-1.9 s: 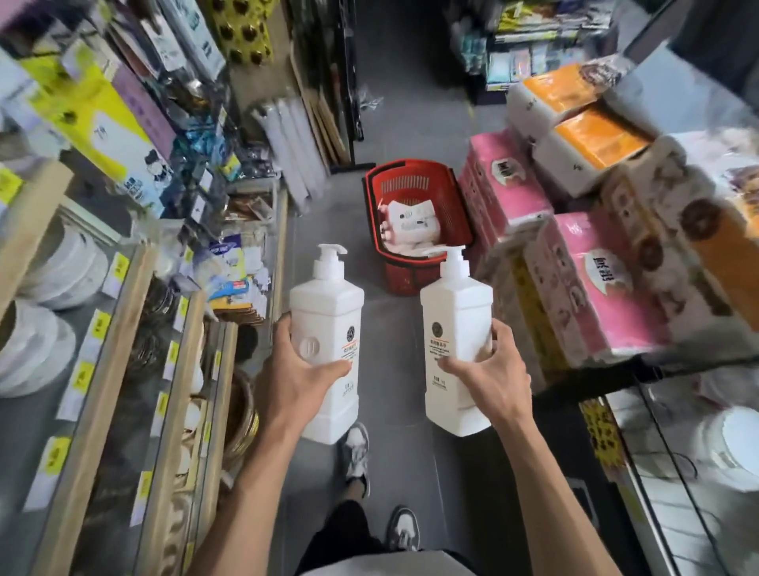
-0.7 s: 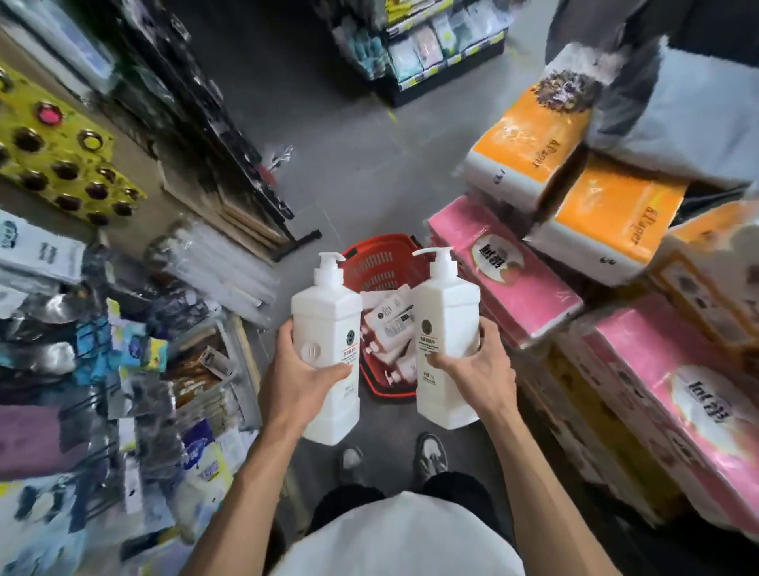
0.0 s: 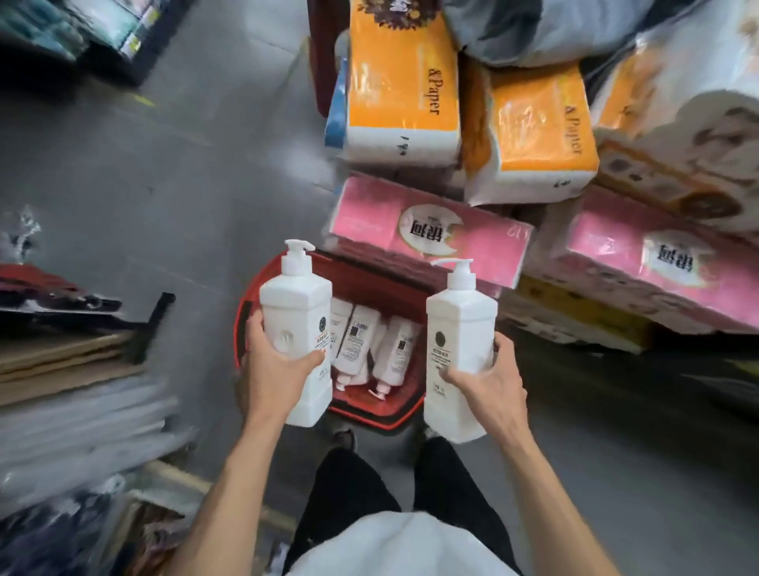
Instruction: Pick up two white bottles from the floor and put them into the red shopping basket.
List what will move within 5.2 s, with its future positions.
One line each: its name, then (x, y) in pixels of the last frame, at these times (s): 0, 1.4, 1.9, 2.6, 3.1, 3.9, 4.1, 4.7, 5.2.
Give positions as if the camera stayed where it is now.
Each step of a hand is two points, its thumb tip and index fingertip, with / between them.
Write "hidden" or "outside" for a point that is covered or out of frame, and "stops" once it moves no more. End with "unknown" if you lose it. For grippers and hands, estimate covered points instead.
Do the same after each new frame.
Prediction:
white pump bottle: (296, 341) (300, 317) (300, 317) hidden hidden hidden hidden hidden hidden
white pump bottle: (459, 359) (377, 361) (377, 361) hidden hidden hidden hidden hidden hidden
left hand: (326, 356)/(274, 314) (331, 326)/(332, 314) (419, 382)/(438, 349) outside outside outside outside outside outside
right hand: (445, 371)/(485, 335) (384, 353)/(400, 344) (434, 415)/(455, 397) outside outside outside outside outside outside

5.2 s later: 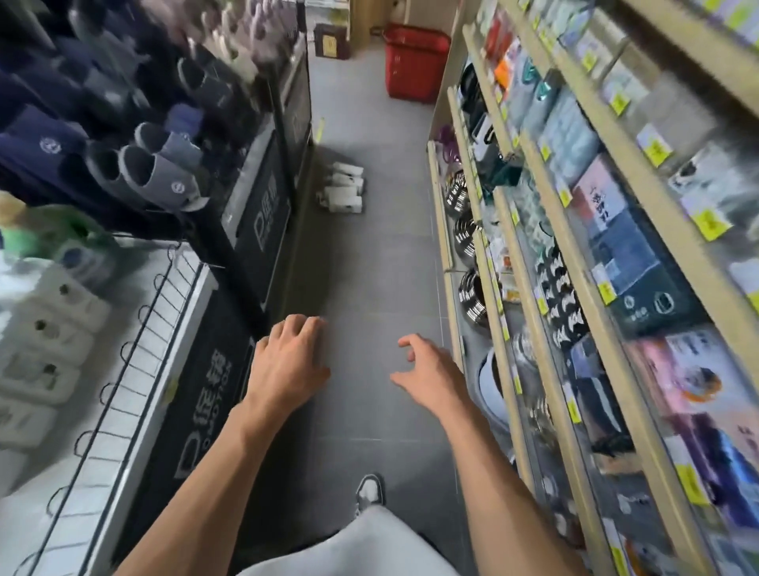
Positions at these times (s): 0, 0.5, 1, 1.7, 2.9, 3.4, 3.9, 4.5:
left hand: (328, 368)/(322, 317) (364, 235)/(357, 199) (357, 152)/(349, 121) (357, 93)/(345, 75) (333, 44)/(315, 50) (335, 102)/(322, 113) (336, 156)/(327, 168) (341, 197)/(336, 210)
right hand: (396, 373)/(402, 343) (406, 236)/(411, 218) (398, 166)/(401, 153) (400, 94)/(401, 86) (368, 54)/(365, 52) (355, 96)/(350, 95) (357, 147)/(353, 146) (343, 188)/(337, 182)

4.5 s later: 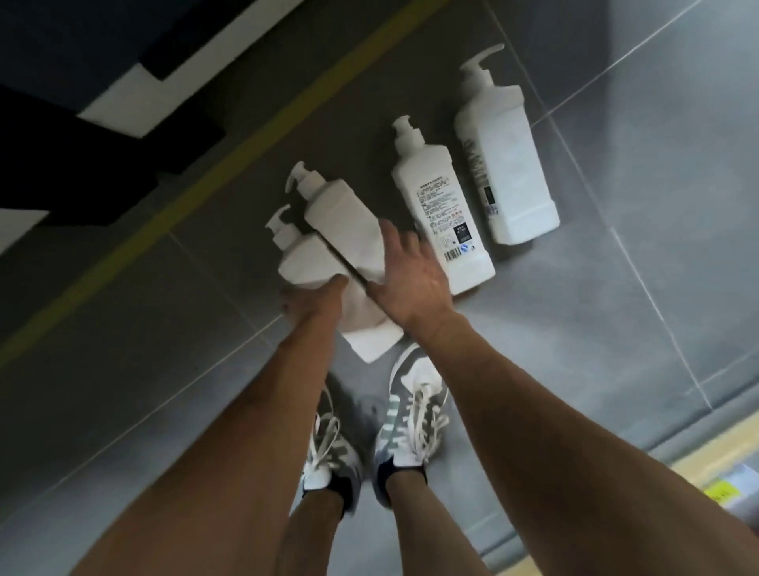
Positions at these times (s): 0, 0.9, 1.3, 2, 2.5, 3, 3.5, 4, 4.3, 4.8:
white pump bottle: (336, 295) outside hidden hidden hidden hidden hidden hidden hidden hidden
white pump bottle: (359, 238) (493, 430) hidden hidden hidden hidden hidden hidden hidden hidden
left hand: (349, 272)/(304, 286) outside unknown
right hand: (364, 281)/(387, 220) outside/(655, 511) unknown

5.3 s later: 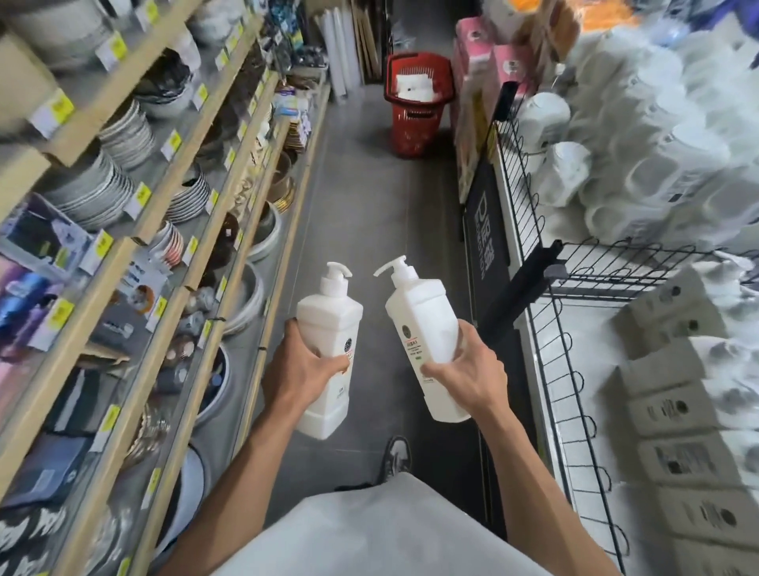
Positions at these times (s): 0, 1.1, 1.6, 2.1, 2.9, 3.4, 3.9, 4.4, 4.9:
white pump bottle: (327, 357) (352, 152) (366, 89) (363, 54) (360, 16) (369, 4) outside outside outside
white pump bottle: (428, 343) (416, 151) (425, 86) (420, 49) (408, 15) outside outside outside outside
left hand: (349, 359)/(307, 331) (366, 153)/(341, 138) (380, 87)/(358, 76) (373, 55)/(356, 45) (369, 16)/(354, 8) (376, 3)/outside outside outside outside
right hand: (424, 367)/(448, 327) (413, 164)/(431, 147) (420, 95)/(437, 84) (415, 57)/(431, 46) (405, 21)/(419, 14) (414, 2)/outside outside outside outside

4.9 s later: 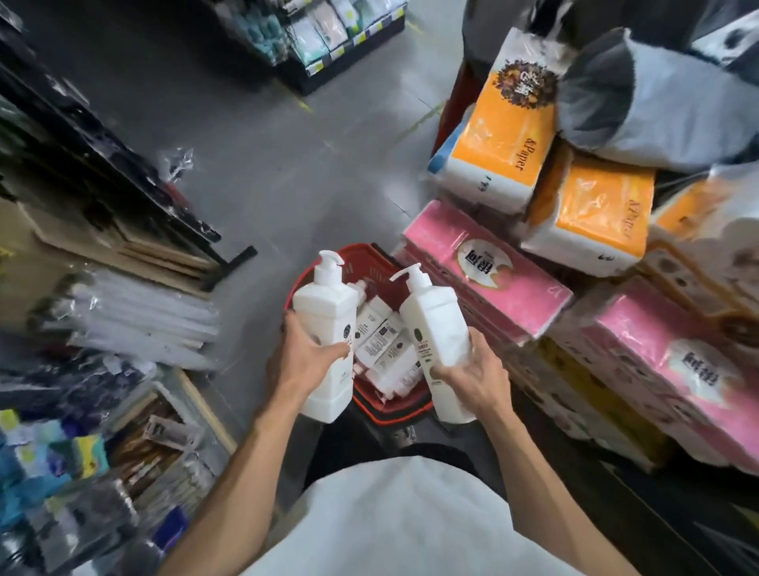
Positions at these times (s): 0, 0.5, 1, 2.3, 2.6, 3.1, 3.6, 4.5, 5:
white pump bottle: (326, 343) (341, 297) (374, 309) (361, 346) (361, 346) hidden hidden hidden hidden
white pump bottle: (440, 347) (427, 363) (425, 357) (410, 379) (410, 379) hidden hidden hidden hidden
left hand: (349, 349)/(307, 320) (356, 309)/(340, 276) (385, 316)/(373, 291) (436, 363)/(452, 351) (498, 461)/(536, 452) outside outside outside unknown
right hand: (432, 371)/(458, 334) (409, 373)/(445, 363) (408, 360)/(437, 360) (445, 425)/(465, 432) (491, 513)/(517, 531) outside outside outside unknown

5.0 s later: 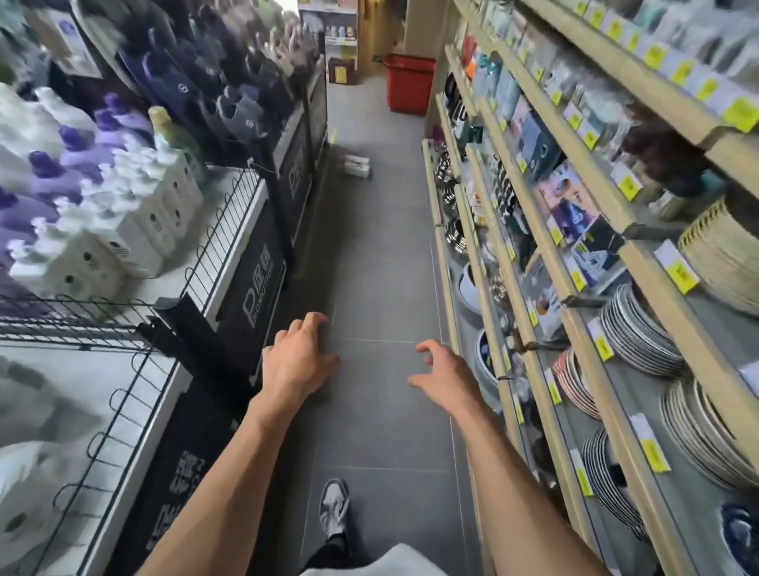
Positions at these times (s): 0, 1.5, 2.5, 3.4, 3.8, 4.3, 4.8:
left hand: (336, 353)/(323, 320) (359, 174)/(352, 158) (364, 96)/(358, 84) (362, 62)/(358, 51) (375, 53)/(371, 45) (377, 44)/(370, 40) (363, 48)/(357, 46)
right hand: (411, 378)/(417, 350) (404, 180)/(406, 171) (394, 107)/(397, 105) (385, 70)/(388, 69) (394, 62)/(396, 60) (391, 50)/(391, 49) (380, 49)/(379, 48)

